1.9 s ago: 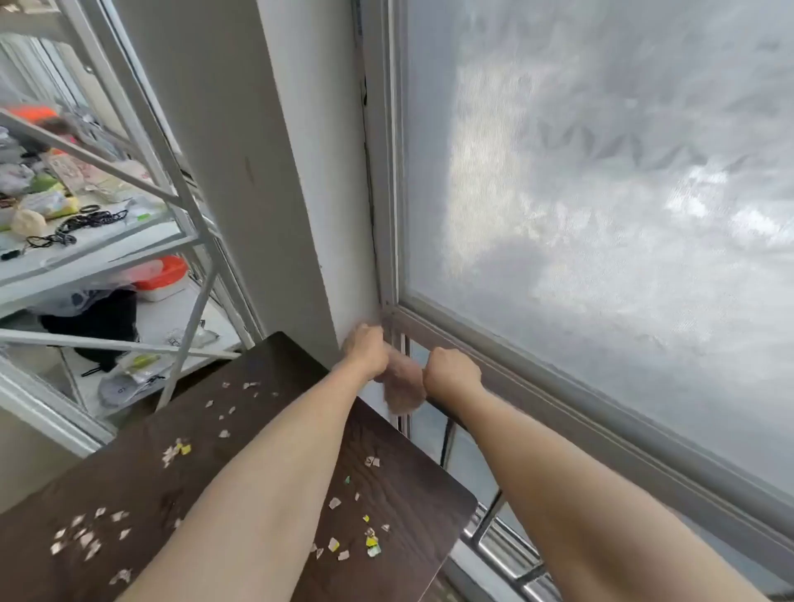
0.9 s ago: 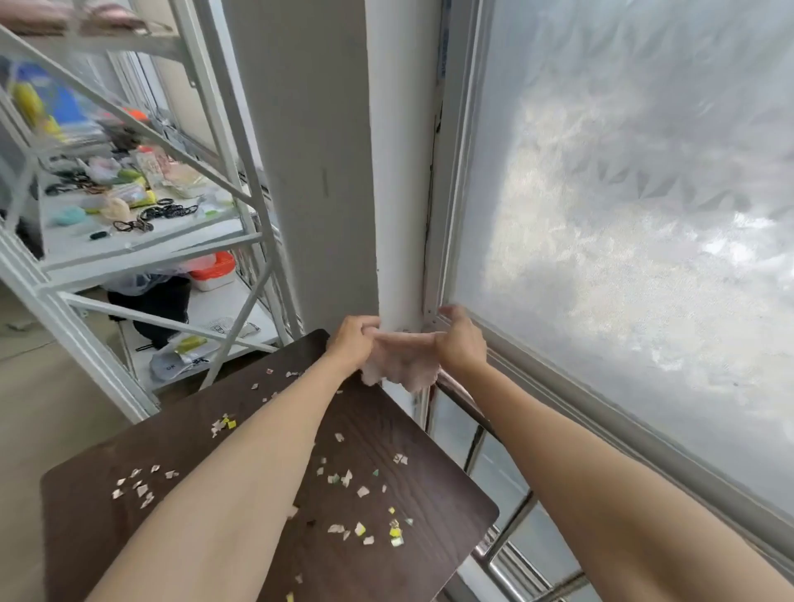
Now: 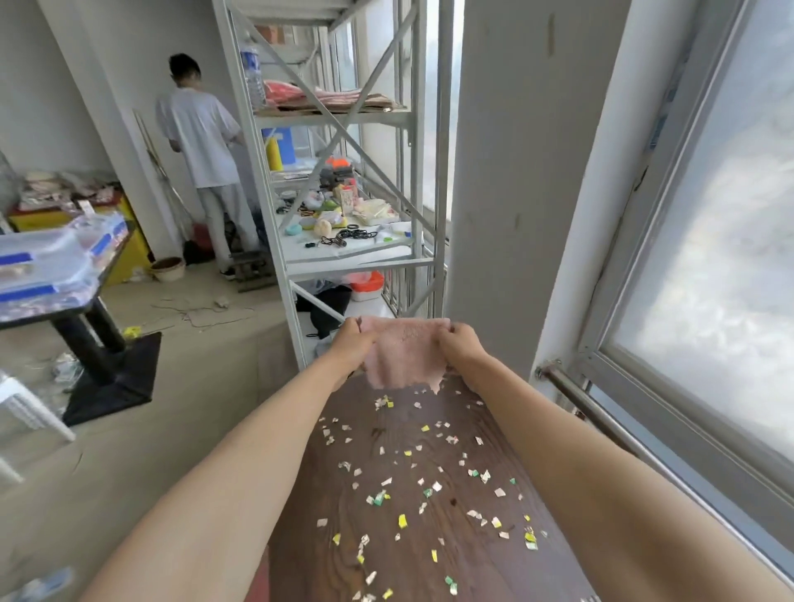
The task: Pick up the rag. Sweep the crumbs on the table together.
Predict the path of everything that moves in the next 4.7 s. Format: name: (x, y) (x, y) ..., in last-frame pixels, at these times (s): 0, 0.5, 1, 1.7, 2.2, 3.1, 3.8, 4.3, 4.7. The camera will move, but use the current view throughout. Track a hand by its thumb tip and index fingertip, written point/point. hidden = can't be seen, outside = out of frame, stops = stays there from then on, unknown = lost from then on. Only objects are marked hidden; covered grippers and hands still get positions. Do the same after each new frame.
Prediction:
pink rag: (404, 351) (389, 363) (436, 344) (461, 386) (460, 382) (445, 360) (375, 413) (358, 426) (379, 397)
colored paper crumbs: (409, 490) (409, 490) (409, 490) (409, 490) (409, 490) (409, 490) (386, 473) (373, 493) (377, 493)
left hand: (375, 334)/(371, 328) (377, 361)/(361, 340) (439, 362)/(441, 345) (421, 399)/(420, 388) (362, 394)/(361, 383) (358, 397)/(359, 385) (361, 398)/(360, 385) (349, 401)/(356, 388) (304, 425)/(304, 410)
right hand: (443, 332)/(434, 340) (405, 359)/(414, 349) (426, 323)/(428, 348) (467, 375)/(464, 380) (471, 394)/(469, 386) (458, 369)/(453, 358) (389, 409)/(377, 406) (377, 432)/(361, 424) (391, 398)/(386, 394)

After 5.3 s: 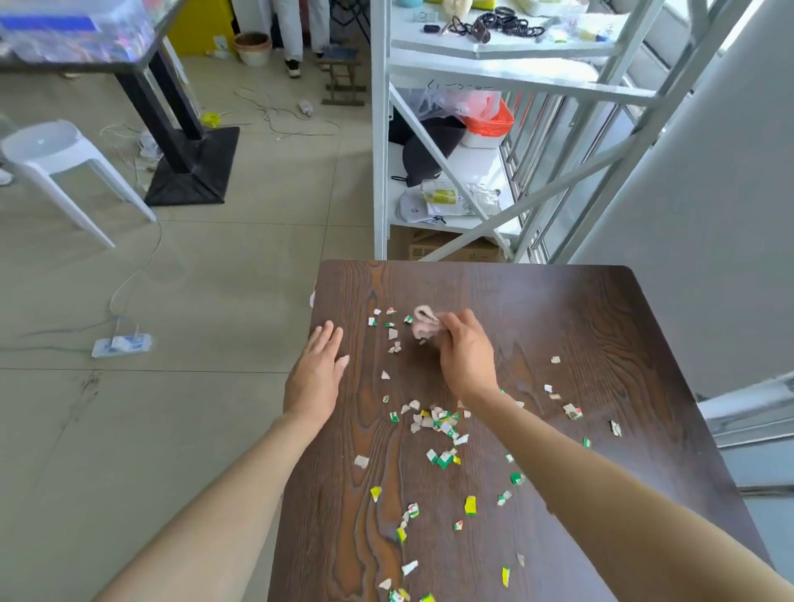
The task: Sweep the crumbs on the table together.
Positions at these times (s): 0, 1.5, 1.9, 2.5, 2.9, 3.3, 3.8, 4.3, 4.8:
pink rag: (427, 324) (365, 438) (455, 374) (445, 452) (570, 353) (511, 456) (625, 414) (577, 468) (711, 510)
colored paper crumbs: (434, 428) (447, 467) (437, 451) (426, 494) (430, 491) (429, 491) (430, 489) (445, 494) (443, 489)
left hand: (343, 353)/(337, 326) (331, 354)/(334, 323) (376, 359)/(386, 329) (432, 356)/(445, 333) (432, 355)/(445, 332) (437, 358)/(445, 332) (518, 385)/(525, 359) (524, 386)/(528, 363) (536, 400)/(541, 376)
right hand: (444, 330)/(437, 323) (391, 429)/(372, 438) (477, 372)/(459, 363) (470, 443)/(448, 440) (594, 366)/(578, 349) (536, 453)/(516, 448) (641, 437)/(634, 421) (594, 475)/(592, 474) (705, 515)/(719, 518)

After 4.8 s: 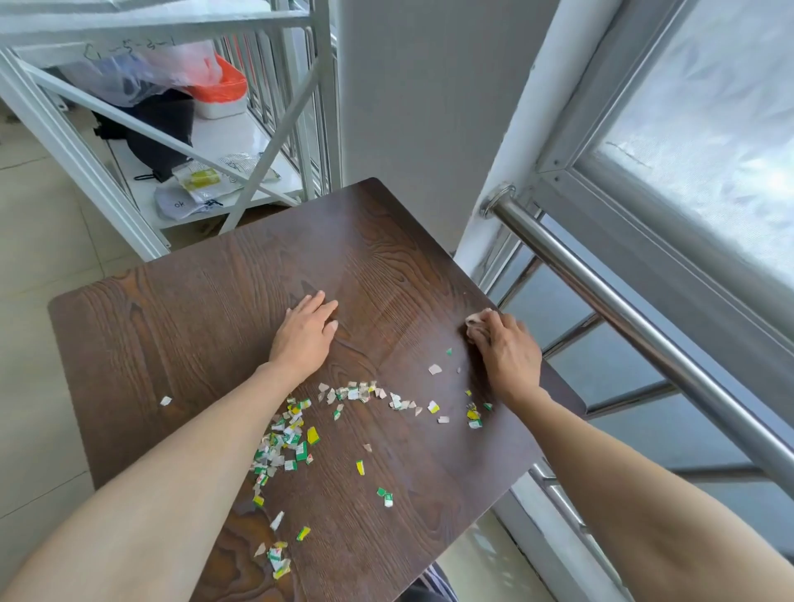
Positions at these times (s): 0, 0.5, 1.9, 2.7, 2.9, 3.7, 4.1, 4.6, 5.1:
pink rag: (476, 325) (389, 366) (410, 392) (312, 379) (379, 393) (372, 424) (388, 486) (272, 447) (303, 530)
colored paper crumbs: (295, 437) (292, 436) (301, 435) (271, 443) (270, 442) (270, 442) (270, 442) (255, 444) (255, 445)
left hand: (333, 318)/(333, 296) (333, 319)/(333, 298) (302, 348)/(312, 325) (240, 367)/(266, 332) (242, 367)/(267, 333) (217, 419)/(228, 377) (191, 554)/(168, 514) (197, 547)/(170, 510) (181, 562)/(156, 516)
right hand: (473, 330)/(484, 327) (394, 373)/(394, 366) (419, 391)/(416, 380) (324, 382)/(315, 375) (393, 399)/(383, 385) (388, 432)/(376, 414) (404, 504)/(397, 469) (290, 449)/(284, 427) (314, 536)/(326, 516)

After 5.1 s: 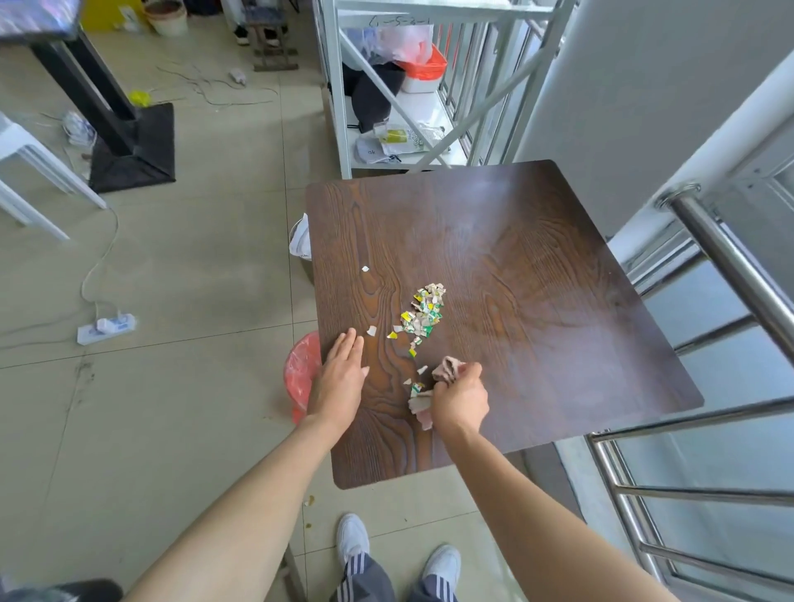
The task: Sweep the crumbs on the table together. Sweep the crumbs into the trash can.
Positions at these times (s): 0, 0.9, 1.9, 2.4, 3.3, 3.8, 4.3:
pink rag: (442, 379) (440, 290) (426, 259) (348, 263) (352, 281) (317, 285) (295, 285)
colored paper crumbs: (421, 314) (387, 282) (369, 288) (366, 301) (351, 306) (324, 306) (316, 375)
left hand: (365, 359)/(356, 327) (360, 369)/(352, 336) (367, 358)/(353, 325) (367, 382)/(352, 346) (368, 385)/(356, 351) (355, 362)/(356, 332) (361, 369)/(358, 342)
right hand: (449, 384)/(459, 378) (441, 289)/(446, 291) (439, 266)/(433, 258) (368, 261)/(349, 256) (371, 293)/(360, 268) (340, 293)/(325, 268) (313, 291)/(292, 281)

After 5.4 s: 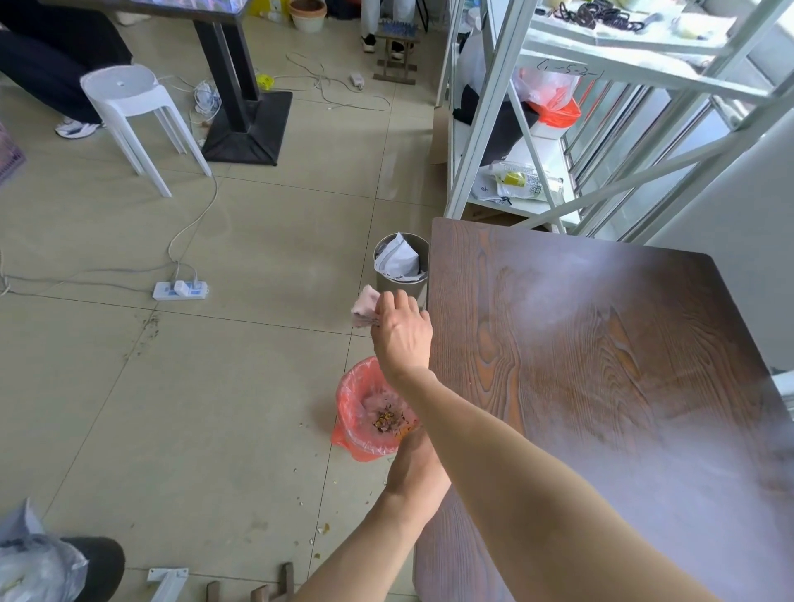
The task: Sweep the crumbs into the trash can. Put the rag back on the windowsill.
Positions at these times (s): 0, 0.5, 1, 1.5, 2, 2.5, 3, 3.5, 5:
pink rag: (366, 307) (376, 347) (420, 315) (475, 325) (671, 307) outside outside outside outside
right hand: (384, 328)/(384, 316) (387, 347)/(389, 331) (437, 310)/(442, 328) (505, 313)/(497, 336) (765, 297)/(707, 362) outside outside outside outside

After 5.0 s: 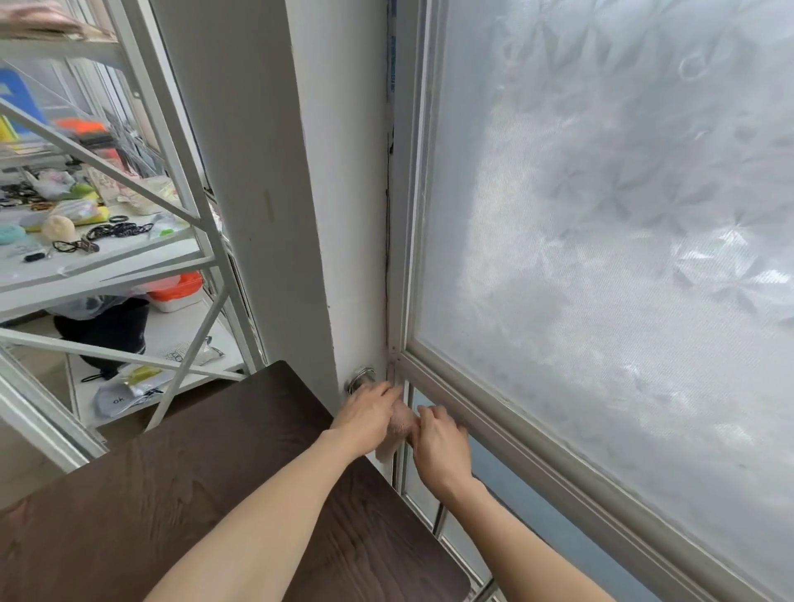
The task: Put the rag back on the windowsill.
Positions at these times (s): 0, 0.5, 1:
left hand: (385, 406)/(399, 383) (361, 448)/(382, 406) (379, 443)/(404, 401)

